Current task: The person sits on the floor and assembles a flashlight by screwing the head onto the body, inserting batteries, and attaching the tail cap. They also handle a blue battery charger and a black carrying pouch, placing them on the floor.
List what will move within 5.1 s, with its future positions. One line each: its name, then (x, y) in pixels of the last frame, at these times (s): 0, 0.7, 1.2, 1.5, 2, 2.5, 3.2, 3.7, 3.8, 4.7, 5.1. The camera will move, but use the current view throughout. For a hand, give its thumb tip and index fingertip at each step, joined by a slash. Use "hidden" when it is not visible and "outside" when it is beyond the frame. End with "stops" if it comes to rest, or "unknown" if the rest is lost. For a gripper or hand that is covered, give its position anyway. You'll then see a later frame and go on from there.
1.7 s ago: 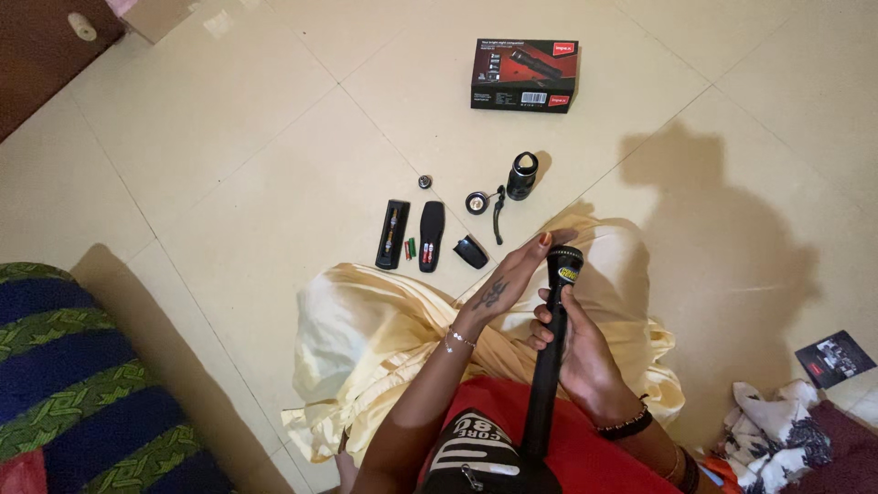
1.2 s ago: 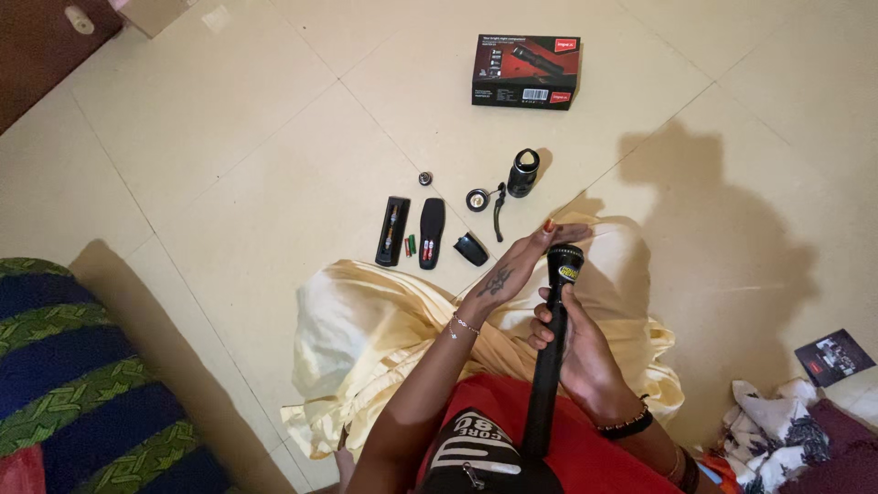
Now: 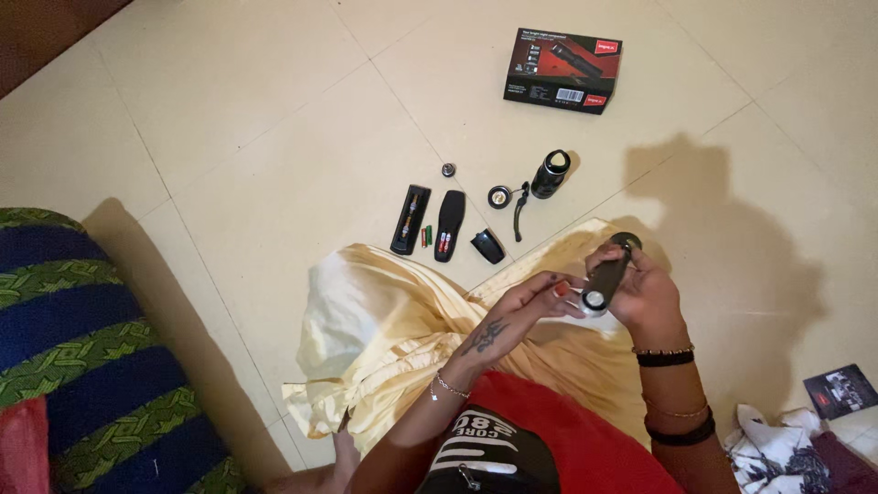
long black flashlight: (608, 273) (628, 257) (591, 274) (571, 277) (546, 285) (521, 269) (506, 199) (486, 150) (486, 143) stops
left hand: (559, 290)/(581, 284) (535, 273)/(582, 286) (563, 338)/(572, 280) (556, 324)/(566, 275) (551, 309)/(551, 267) (533, 279)/(521, 250) (514, 202)/(502, 178) (418, 203)/(415, 199) (409, 210)/(407, 203) (399, 220)/(405, 218) (402, 221)/(407, 219)
right hand: (632, 245)/(620, 245) (684, 227)/(652, 225) (635, 239)/(611, 243) (604, 246)/(581, 254) (545, 265)/(539, 276) (529, 277)/(520, 300) (508, 223)/(502, 210) (477, 154)/(479, 144) stops

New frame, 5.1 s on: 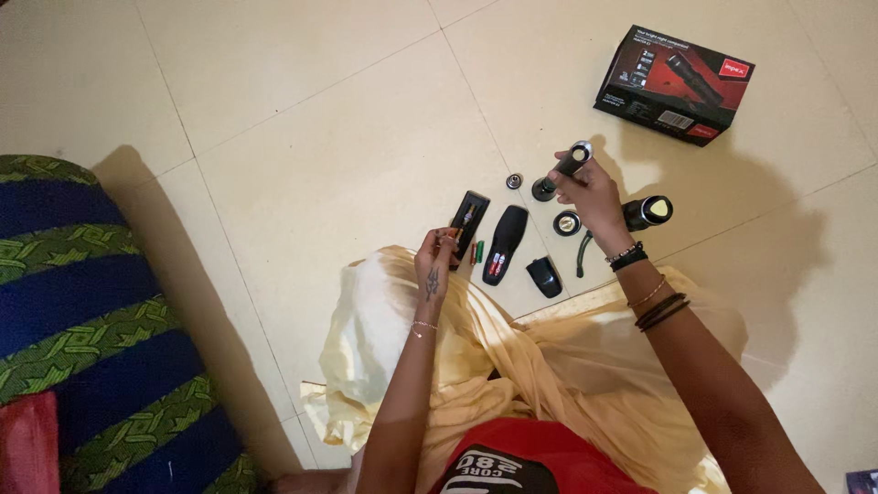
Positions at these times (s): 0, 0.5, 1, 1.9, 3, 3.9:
left hand: (450, 235)/(454, 232) (452, 239)/(456, 236) (449, 244)/(455, 243) (456, 251)/(461, 249) (465, 245)/(467, 245) (466, 246)/(470, 244)
right hand: (552, 175)/(556, 160) (534, 329)/(508, 320) (566, 365)/(539, 339) (603, 390)/(584, 353) (643, 231)/(699, 182) (644, 217)/(661, 191)

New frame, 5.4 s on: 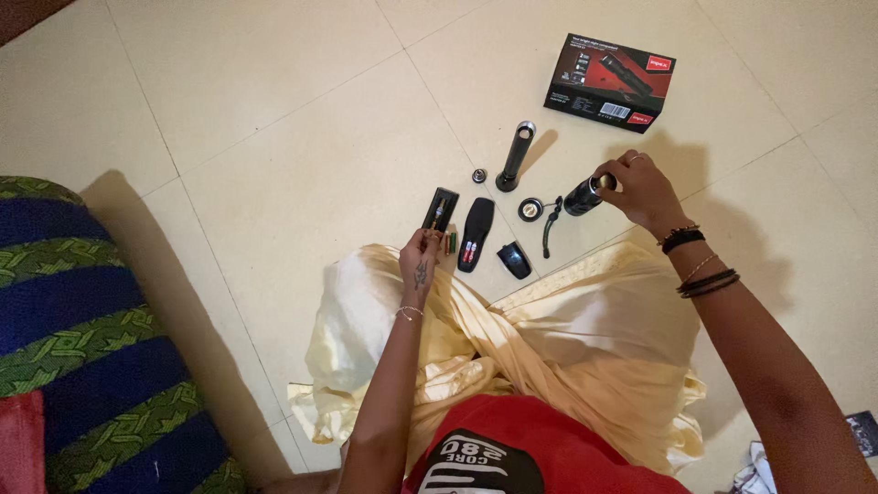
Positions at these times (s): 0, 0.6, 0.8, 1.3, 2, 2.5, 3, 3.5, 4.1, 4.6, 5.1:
blue and black battery pack: (604, 182) (603, 184) (604, 184) (604, 181) (627, 183) (552, 239) (538, 259) (534, 275) (518, 275) (502, 255) (500, 267)
left hand: (435, 235)/(438, 234) (434, 236)/(439, 237) (435, 235)/(439, 236) (525, 231)/(521, 217) (620, 211)/(610, 181) (570, 271)/(555, 228) (544, 287)/(533, 250) (544, 302)/(537, 266) (532, 299)/(523, 262) (478, 254)/(495, 244) (472, 259)/(495, 279)
right hand: (598, 192)/(599, 177) (597, 193)/(599, 179) (597, 195)/(599, 180) (597, 193)/(597, 175) (645, 178)/(653, 159) (575, 248)/(556, 243) (561, 261)/(532, 253) (539, 275)/(522, 256) (558, 268)/(528, 260) (550, 300)/(536, 270) (524, 319)/(515, 271)

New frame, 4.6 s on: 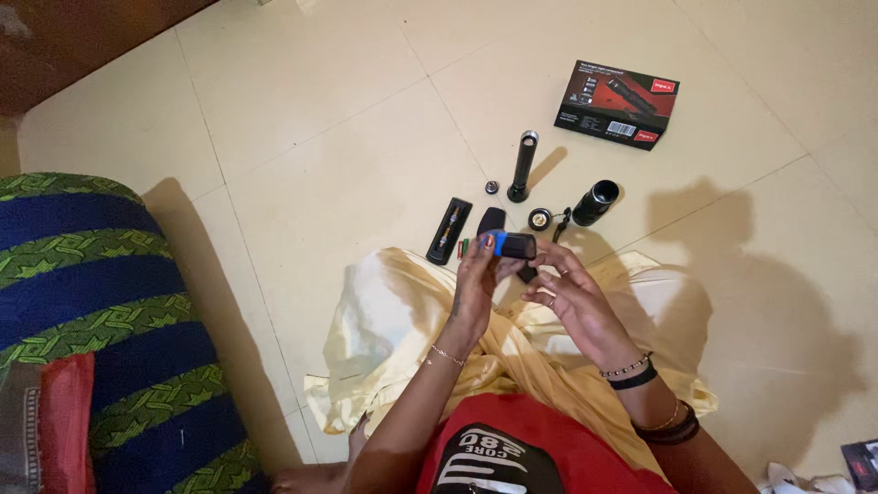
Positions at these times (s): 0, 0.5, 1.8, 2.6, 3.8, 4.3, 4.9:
blue and black battery pack: (510, 244) (508, 256) (515, 268) (511, 273) (515, 273) stops
left hand: (487, 239)/(503, 235) (483, 249)/(504, 268) (494, 255)/(514, 259) (494, 257)/(514, 262) (495, 255)/(517, 262) (503, 258)/(523, 266) (503, 260)/(524, 274)
right hand: (550, 276)/(538, 252) (525, 289)/(519, 250) (518, 290)/(517, 258) (525, 292)/(515, 260) (533, 280)/(517, 260) (535, 277)/(519, 266) (527, 285)/(523, 270)

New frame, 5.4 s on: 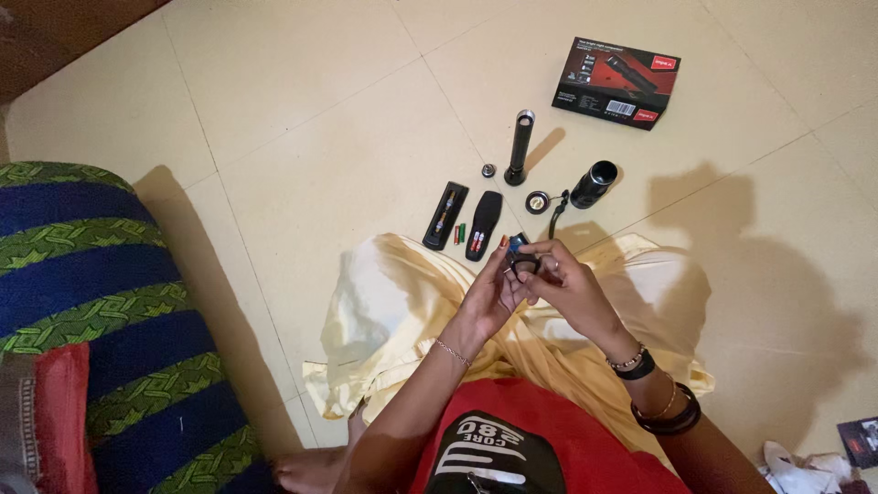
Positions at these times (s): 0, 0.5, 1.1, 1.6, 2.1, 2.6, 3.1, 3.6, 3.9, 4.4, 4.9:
blue and black battery pack: (520, 257) (520, 256) (519, 258) (521, 258) (525, 252) (538, 254) (546, 251) (564, 231) (579, 221) stops
left hand: (500, 241)/(523, 257) (500, 242)/(523, 257) (501, 241)/(523, 257) (504, 245)/(523, 256) (499, 242)/(520, 236) (549, 272)/(544, 237) (542, 264)/(537, 233) (569, 239)/(567, 218) (578, 225)/(582, 207) (571, 223)/(579, 205) (585, 226)/(580, 209)
right hand: (528, 276)/(522, 252) (528, 271)/(521, 250) (527, 273)/(520, 253) (529, 275)/(524, 252) (533, 270)/(533, 242) (566, 255)/(544, 251) (570, 261)/(554, 245) (627, 280)/(614, 273) (621, 289)/(610, 280) (617, 282)/(607, 275) (617, 283)/(612, 270)

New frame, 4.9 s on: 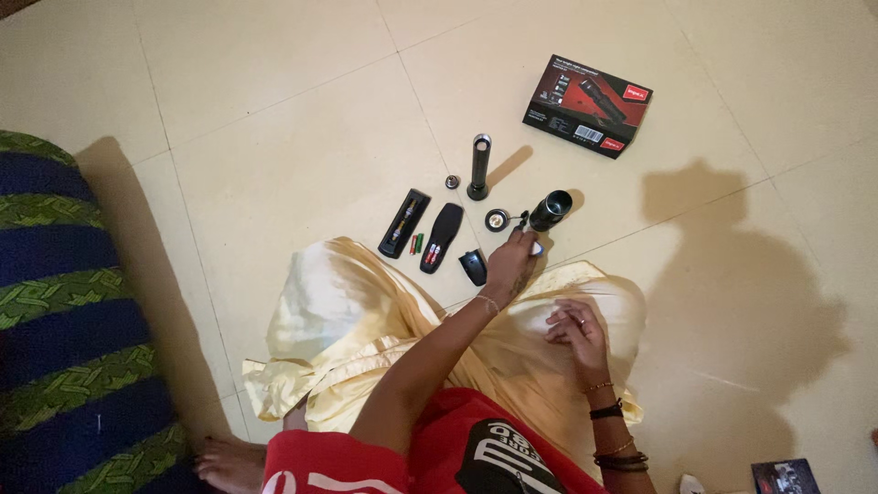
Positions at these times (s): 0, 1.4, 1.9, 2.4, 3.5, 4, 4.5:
long black flashlight: (480, 166) (480, 166) (490, 156) (488, 166) (353, 170) (384, 175) (378, 190)
blue and black battery pack: (535, 248) (560, 293) (566, 305) stops
left hand: (540, 255)/(537, 238) (505, 209)/(469, 176) (494, 168)/(487, 124) (492, 158)/(490, 125) (351, 161)/(357, 148) (363, 168)/(369, 152) (357, 176)/(366, 163)
right hand: (564, 316)/(562, 301) (569, 298)/(565, 291) (575, 309)/(570, 302) stops

